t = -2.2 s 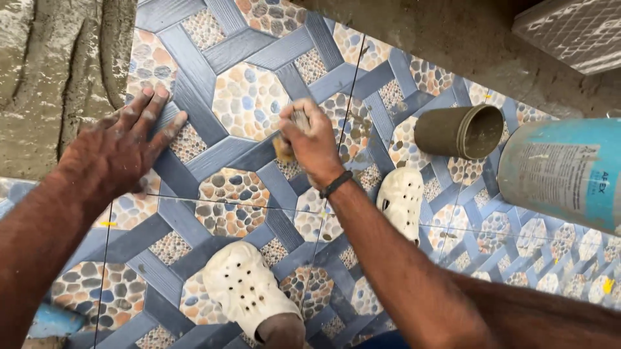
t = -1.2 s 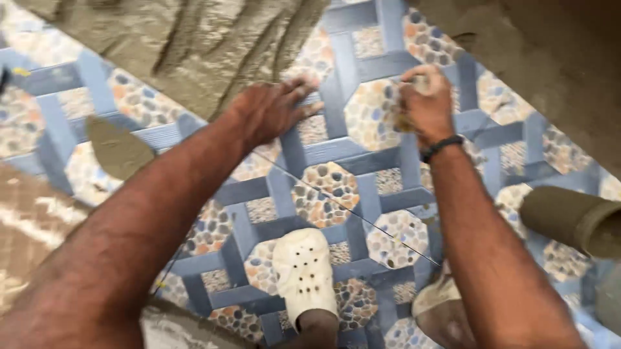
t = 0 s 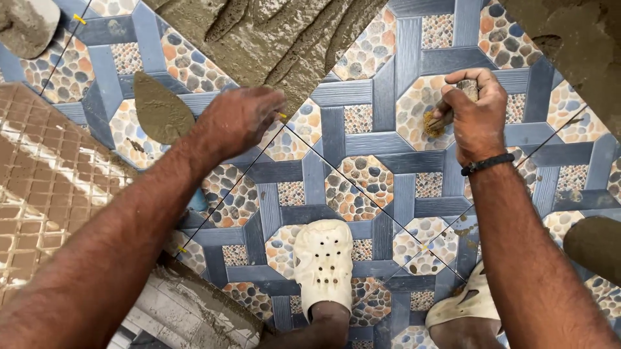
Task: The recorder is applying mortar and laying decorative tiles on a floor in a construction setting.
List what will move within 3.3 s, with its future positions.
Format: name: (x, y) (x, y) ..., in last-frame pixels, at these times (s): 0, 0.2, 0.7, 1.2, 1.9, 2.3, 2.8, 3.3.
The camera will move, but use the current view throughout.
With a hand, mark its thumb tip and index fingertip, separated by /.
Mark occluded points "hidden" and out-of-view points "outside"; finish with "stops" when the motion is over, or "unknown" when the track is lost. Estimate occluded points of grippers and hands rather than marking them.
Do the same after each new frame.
small hammer with yellow-wrapped handle: (447, 109) (448, 105) (446, 105) (450, 111) (306, 194) (289, 200) (282, 235) (274, 231)
yellow cross tile spacer: (282, 116) (284, 128) (284, 130) (285, 132) stops
left hand: (278, 110)/(280, 107) (278, 114)/(271, 119) (276, 107)/(274, 111) (283, 119)/(279, 116) (285, 143)/(255, 119) (282, 141)/(251, 120) (269, 235)/(229, 216) (243, 232)/(196, 224)
right hand: (448, 91)/(453, 80) (448, 88)/(453, 76) (445, 88)/(449, 75) (436, 90)/(444, 81) (275, 220)/(267, 204) (266, 225)/(260, 208) (265, 249)/(255, 236) (241, 259)/(238, 239)

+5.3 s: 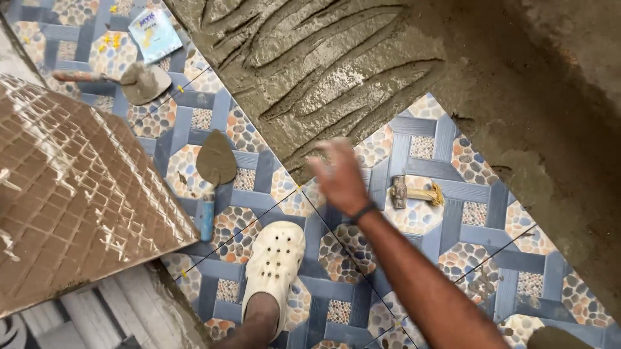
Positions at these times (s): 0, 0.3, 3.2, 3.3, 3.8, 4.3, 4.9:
blue pebble-pattern floor tile: hidden (49, 149) (320, 98) (321, 114) (326, 105) (336, 111) (336, 111)
right hand: (314, 158)/(317, 149) outside/(63, 121) (366, 152)/(391, 141) (365, 152)/(393, 131) (365, 159)/(389, 131) (371, 163)/(394, 135) (374, 166)/(400, 142)

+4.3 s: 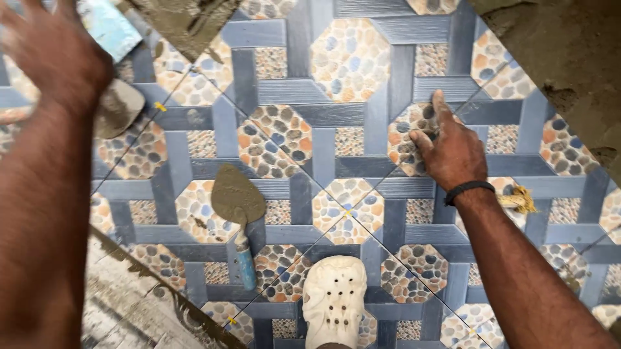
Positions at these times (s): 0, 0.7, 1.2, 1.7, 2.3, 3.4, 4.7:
yellow cross tile spacer: hidden hidden (185, 56) (188, 60) (173, 62) (162, 57) (161, 46)
left hand: (84, 52)/(65, 6) (135, 75)/(147, 63) (180, 51)/(180, 53) (182, 55)/(185, 52) (176, 54)/(177, 55) (165, 56)/(169, 46) (201, 57)/(204, 60)
right hand: (409, 136)/(439, 92) (412, 138)/(444, 98) (412, 136)/(445, 95) (414, 137)/(446, 96) (281, 9)/outside (265, 101)/(266, 46) (349, 135)/(354, 113)

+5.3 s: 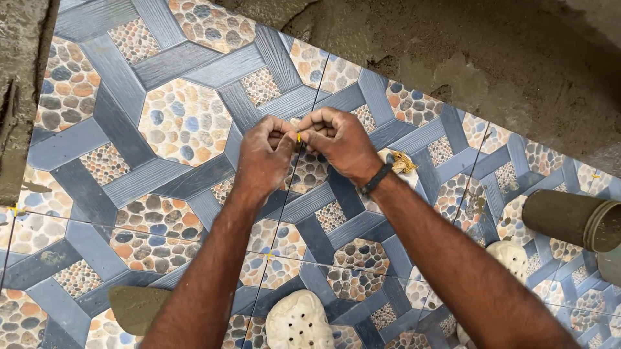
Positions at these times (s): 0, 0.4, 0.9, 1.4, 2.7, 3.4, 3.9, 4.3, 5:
small hammer with yellow-wrapped handle: (393, 167) (393, 167) (393, 167) (393, 167) (103, 58) outside (37, 57) (162, 47) (141, 140)
yellow cross tile spacer: (300, 139) (313, 113) (319, 106) hidden (330, 65) stops
yellow cross tile spacer: (297, 139) (296, 111) (286, 111) (277, 122) hidden (281, 133) stops
left hand: (293, 134)/(294, 135) (288, 114)/(290, 113) (279, 115)/(279, 116) (273, 127)/(268, 122) (127, 183)/(41, 209) (131, 184)/(47, 206) (134, 186)/(52, 206) (129, 185)/(50, 200) (132, 177)/(48, 197)
right hand: (303, 133)/(301, 126) (318, 109)/(315, 102) (326, 107)/(330, 104) (323, 59)/(326, 54) (104, 38)/(92, 22) (26, 121)/(8, 111) (32, 49)/(25, 29) (149, 38)/(145, 29) (148, 136)/(141, 132)

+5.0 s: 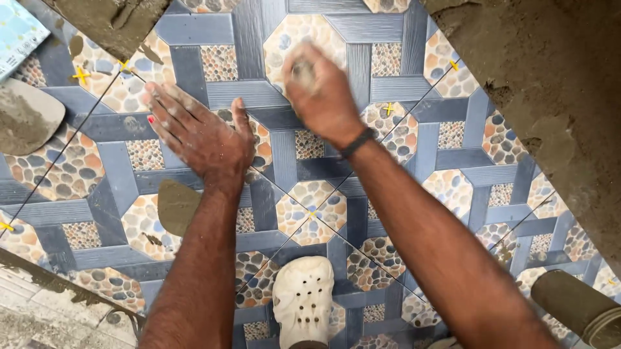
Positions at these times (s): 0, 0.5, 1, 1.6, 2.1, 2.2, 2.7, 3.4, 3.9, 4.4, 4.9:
small hammer with yellow-wrapped handle: (303, 74) (306, 22) (475, 183) (493, 173) (504, 210) (515, 214) (477, 234) (500, 201) (438, 16) outside outside
left hand: (237, 102)/(164, 86) (238, 100)/(165, 83) (272, 115)/(203, 96) (404, 214)/(405, 158) (414, 213)/(413, 157) (414, 212)/(413, 157) (416, 207)/(414, 155) (417, 186)/(436, 135) (284, 111)/(250, 62) (271, 116)/(235, 68) (239, 124)/(167, 113)
right hand: (292, 71)/(291, 65) (292, 1)/(297, 14) (472, 162)/(484, 159) (487, 158)/(495, 153) (489, 190)/(496, 187) (493, 194)/(501, 191) (449, 215)/(454, 210) (477, 186)/(485, 182) outside outside outside

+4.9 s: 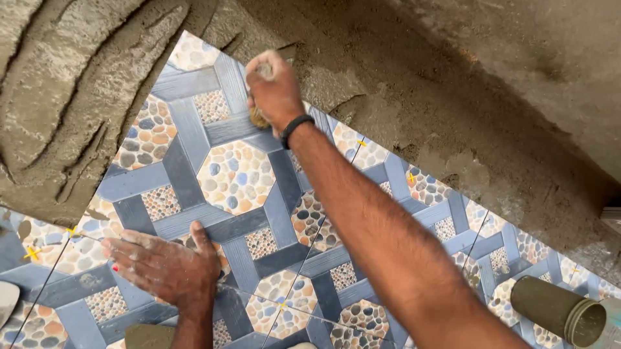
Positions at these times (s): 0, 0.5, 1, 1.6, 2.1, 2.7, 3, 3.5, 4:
small hammer with yellow-wrapped handle: (262, 92) (258, 107) (205, 109) (126, 154) (141, 144) (150, 140) (152, 145) (88, 162) outside
left hand: (191, 223)/(118, 235) (183, 214)/(103, 233) (175, 226)/(91, 246) (168, 225)/(83, 244) (68, 268)/outside (77, 272)/(15, 284) (72, 277)/(11, 290) (22, 243)/outside (22, 281)/outside
right hand: (245, 75)/(244, 68) (241, 96)/(241, 92) (193, 102)/(188, 96) (115, 160)/(111, 155) (124, 148)/(123, 139) (138, 153)/(137, 141) (148, 168)/(132, 146) (65, 171)/(57, 165) outside

